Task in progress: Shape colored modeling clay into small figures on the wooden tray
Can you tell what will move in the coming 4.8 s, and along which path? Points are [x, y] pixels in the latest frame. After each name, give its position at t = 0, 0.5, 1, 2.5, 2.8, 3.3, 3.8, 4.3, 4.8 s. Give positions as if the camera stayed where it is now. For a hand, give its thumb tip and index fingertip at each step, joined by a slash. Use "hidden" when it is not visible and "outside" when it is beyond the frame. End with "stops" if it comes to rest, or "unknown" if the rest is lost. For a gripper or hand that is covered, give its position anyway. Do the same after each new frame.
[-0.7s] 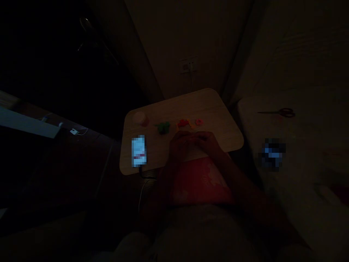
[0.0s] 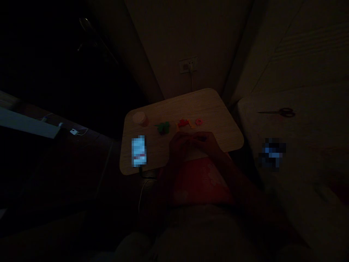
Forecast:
right hand: [189, 142]/[191, 142] [190, 140]/[192, 143] [193, 136]/[193, 147] [187, 142]/[189, 145] [188, 143]/[188, 143] [191, 140]/[193, 143] [191, 138]/[192, 142] [196, 132]/[195, 139] [195, 133]/[194, 139]

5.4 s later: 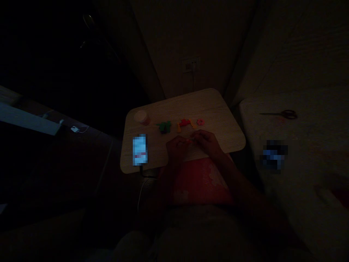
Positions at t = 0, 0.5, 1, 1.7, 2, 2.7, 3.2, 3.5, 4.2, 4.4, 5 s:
small orange-red clay piece: [185, 141] hidden hidden hidden hidden [193, 140] [191, 140] [192, 139] [193, 138] [193, 139] hidden
left hand: [190, 139]/[188, 143] [193, 140]/[191, 141] [194, 141]/[191, 140] [193, 140]/[193, 138] [193, 140]/[191, 137] [194, 140]/[193, 139] [192, 140]/[191, 141] [190, 138]/[191, 139] [194, 140]/[196, 138] [192, 140]/[195, 138] [195, 142]/[194, 140]
right hand: [194, 135]/[191, 137] [190, 141]/[190, 144] [192, 138]/[193, 144] [191, 139]/[192, 142] [192, 139]/[192, 140] [196, 136]/[194, 144] [195, 136]/[194, 142] [196, 135]/[194, 140] [192, 140]/[192, 140] stops

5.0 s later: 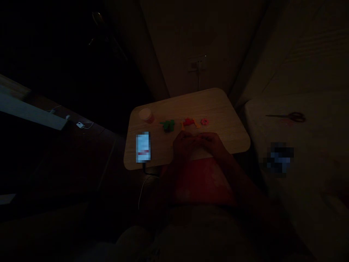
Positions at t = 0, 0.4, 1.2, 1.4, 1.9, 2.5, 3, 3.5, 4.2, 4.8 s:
left hand: [198, 141]/[198, 139] [198, 141]/[197, 140] [197, 140]/[196, 141] [193, 138]/[195, 144] [198, 141]/[197, 144] [196, 139]/[199, 139] [193, 136]/[197, 133] [193, 137]/[196, 144] [198, 141]/[198, 142] [195, 137]/[197, 138]
right hand: [195, 140]/[195, 141] [196, 139]/[195, 141] [195, 139]/[199, 144] [200, 133]/[200, 141] [204, 130]/[204, 139] stops

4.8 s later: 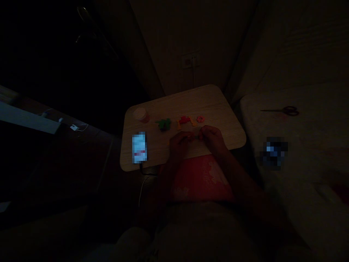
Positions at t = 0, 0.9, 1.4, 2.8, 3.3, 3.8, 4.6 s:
right hand: [201, 128]/[201, 136] [202, 128]/[201, 136] [201, 129]/[201, 136] [203, 127]/[203, 135] [201, 136]/[199, 133] [208, 136]/[207, 136] [207, 140]/[200, 137]

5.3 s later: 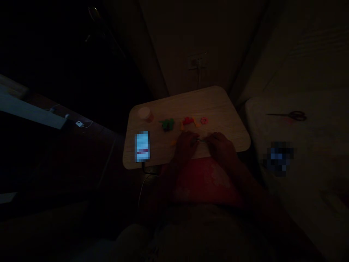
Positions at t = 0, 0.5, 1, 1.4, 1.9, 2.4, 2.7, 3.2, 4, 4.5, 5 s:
right hand: [209, 142]/[204, 140] [211, 147]/[208, 147] [205, 149]/[201, 149] [205, 150]/[201, 151] [211, 145]/[209, 145] [209, 146]/[205, 146] [210, 146]/[205, 145] [209, 146]/[206, 147] [203, 149]/[202, 152] [216, 142]/[213, 141] [207, 138]/[208, 140]

